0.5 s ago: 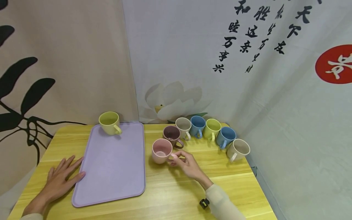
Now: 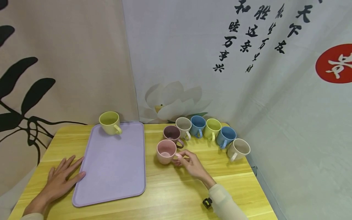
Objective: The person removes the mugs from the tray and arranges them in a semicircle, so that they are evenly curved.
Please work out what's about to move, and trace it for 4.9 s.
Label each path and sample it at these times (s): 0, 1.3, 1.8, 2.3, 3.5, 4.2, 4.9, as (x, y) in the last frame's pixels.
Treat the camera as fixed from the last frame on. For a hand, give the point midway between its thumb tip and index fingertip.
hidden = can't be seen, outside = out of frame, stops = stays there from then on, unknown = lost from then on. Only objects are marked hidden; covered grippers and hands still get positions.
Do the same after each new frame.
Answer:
yellow-green mug: (110, 123) (110, 123) (110, 123) (110, 123) (110, 123) (111, 123) (115, 134)
right hand: (174, 157) (180, 147) (167, 142) (138, 140) (114, 133) (110, 135) (118, 141)

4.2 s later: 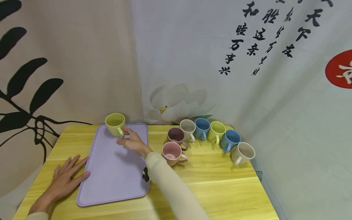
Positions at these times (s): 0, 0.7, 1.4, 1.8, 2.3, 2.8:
yellow-green mug: (115, 124) (119, 135) (124, 145) (135, 161) (158, 171) (171, 176)
right hand: (115, 136) (123, 142) (132, 154) (146, 168) (168, 177) (182, 179)

